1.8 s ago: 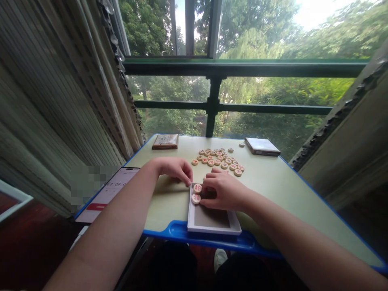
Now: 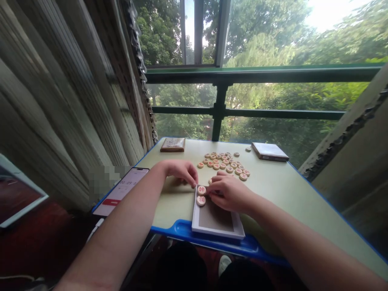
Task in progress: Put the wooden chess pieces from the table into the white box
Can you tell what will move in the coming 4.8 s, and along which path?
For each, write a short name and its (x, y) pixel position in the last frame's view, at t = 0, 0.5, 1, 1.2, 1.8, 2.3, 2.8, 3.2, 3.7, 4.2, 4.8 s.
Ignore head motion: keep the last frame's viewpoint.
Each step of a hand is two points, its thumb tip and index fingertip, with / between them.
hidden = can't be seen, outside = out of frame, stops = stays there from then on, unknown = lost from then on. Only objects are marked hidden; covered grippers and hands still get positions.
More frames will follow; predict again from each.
white square box: (217, 214) (217, 214) (217, 214) (217, 214) (217, 214) (223, 210) (219, 203) stops
round wooden chess piece, red character: (201, 200) (201, 200) (201, 200) (201, 200) (201, 200) (201, 200) (201, 200) (201, 200) (212, 195) (205, 193) (204, 192)
round wooden chess piece, red character: hidden hidden hidden hidden (222, 179) (221, 181) (218, 180) (212, 185) hidden hidden (211, 188)
round wooden chess piece, red character: (201, 165) (201, 165) (201, 165) (201, 165) (201, 165) (201, 166) (212, 185) (207, 185) (204, 184) stops
left hand: (197, 188)/(197, 187) (198, 187)/(196, 187) (198, 187)/(196, 187) (197, 188)/(196, 187) (207, 165)/(208, 164) (202, 161)/(203, 161) (215, 177)/(215, 176) (207, 186)/(209, 184) (206, 185)/(207, 184) (203, 183)/(205, 184) (203, 181)/(204, 182)
right hand: (212, 194)/(208, 198) (211, 195)/(207, 198) (209, 196)/(202, 196) (209, 195)/(202, 197) (224, 177)/(223, 178) (223, 186)/(220, 187) (221, 181)/(220, 181) (214, 190)/(212, 187) (209, 195)/(207, 193) (205, 192)/(206, 192) (209, 190)/(207, 186)

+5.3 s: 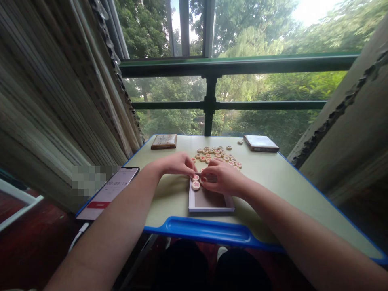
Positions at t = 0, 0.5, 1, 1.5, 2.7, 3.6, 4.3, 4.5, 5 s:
round wooden chess piece, red character: (204, 179) (199, 179) (196, 179) stops
left hand: (195, 176)/(195, 178) (194, 176)/(195, 179) (193, 174)/(195, 176) (194, 169)/(196, 170) (196, 162)/(196, 163) (194, 167)/(204, 170) (201, 169)/(200, 165) (200, 164)/(200, 162) (197, 162)/(199, 159)
right hand: (204, 183)/(201, 179) (201, 182)/(201, 178) (196, 181)/(197, 179) (197, 180)/(195, 178) (199, 178)/(197, 177) (216, 166)/(212, 169) (213, 167)/(212, 166) (213, 166)/(212, 166) (223, 164)/(219, 164)

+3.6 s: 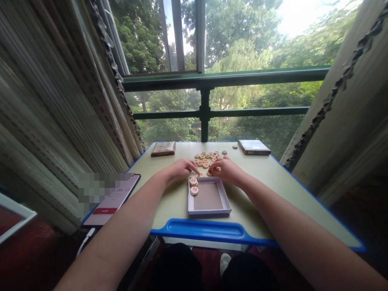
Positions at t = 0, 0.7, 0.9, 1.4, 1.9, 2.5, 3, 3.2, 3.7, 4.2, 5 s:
left hand: (192, 171)/(201, 174) (199, 173)/(198, 170) (197, 168)/(198, 166) (195, 167)/(197, 164) (199, 170)/(199, 170) (202, 172)/(202, 169) (204, 173)/(204, 168) (203, 172)/(203, 168) (201, 172)/(202, 166) stops
right hand: (213, 170)/(209, 173) (209, 171)/(209, 170) (210, 170)/(209, 170) (219, 168)/(216, 168) (212, 166)/(211, 166) (211, 169)/(210, 169) stops

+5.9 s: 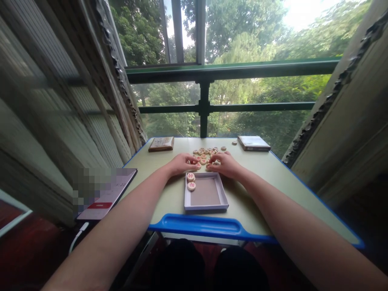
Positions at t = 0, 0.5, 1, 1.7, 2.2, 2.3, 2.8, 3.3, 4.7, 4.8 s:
left hand: (200, 168)/(199, 162) (200, 168)/(201, 163) (198, 166)/(197, 160) (199, 167)/(199, 162) (192, 164)/(198, 162) (192, 162)/(198, 161) (192, 158)/(198, 158) (196, 159)/(199, 159) (188, 159)/(196, 157) (188, 159)/(196, 158)
right hand: (207, 166)/(210, 165) (208, 163)/(207, 164) (207, 162)/(207, 163) (207, 158)/(205, 157) (207, 165)/(206, 164) (206, 164)/(205, 162) (210, 160)/(208, 159) stops

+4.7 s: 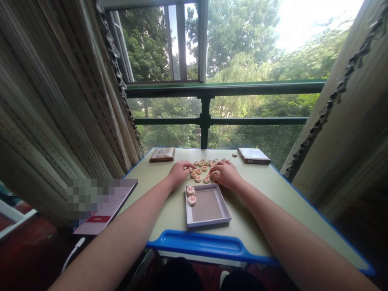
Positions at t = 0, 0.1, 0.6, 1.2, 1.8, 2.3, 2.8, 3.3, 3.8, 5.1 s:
round wooden chess piece, red character: hidden hidden (211, 173) (203, 169) (203, 169) (203, 168) (204, 170) (203, 197) (203, 199) (193, 197)
round wooden chess piece, red character: hidden hidden (196, 171) (199, 169) (198, 169) (198, 169) (198, 170) (192, 177) (193, 184) (192, 188)
left hand: (188, 170)/(197, 169) (189, 170)/(197, 169) (196, 172)/(199, 170) (203, 174)/(203, 167) (204, 174)/(203, 168) (203, 174)/(203, 169) (203, 169)/(203, 169) (196, 176)/(196, 176) (197, 184)/(197, 187) (194, 188)/(198, 188)
right hand: (210, 172)/(210, 172) (209, 173)/(209, 172) (209, 174)/(210, 172) (204, 169)/(203, 168) (204, 172)/(202, 167) (204, 173)/(202, 168) (204, 174)/(204, 170) (205, 200)/(204, 194) (204, 201)/(203, 198) (193, 199)/(194, 195)

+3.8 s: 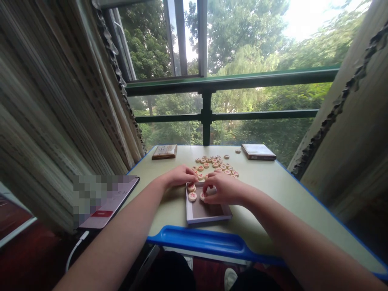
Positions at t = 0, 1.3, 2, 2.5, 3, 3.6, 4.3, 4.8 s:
round wooden chess piece, red character: (204, 196) (194, 194) stops
left hand: (198, 181)/(197, 184) (194, 184)/(199, 185) (193, 183)/(197, 183) (187, 185)/(197, 183) (190, 187)/(199, 183) (190, 187)/(202, 183) (192, 189)/(202, 182) (193, 191)/(202, 183)
right hand: (205, 198)/(204, 195) (193, 196)/(194, 191) (192, 197)/(192, 192) (193, 198)/(193, 193) (204, 189)/(198, 189) (202, 190)/(195, 191) stops

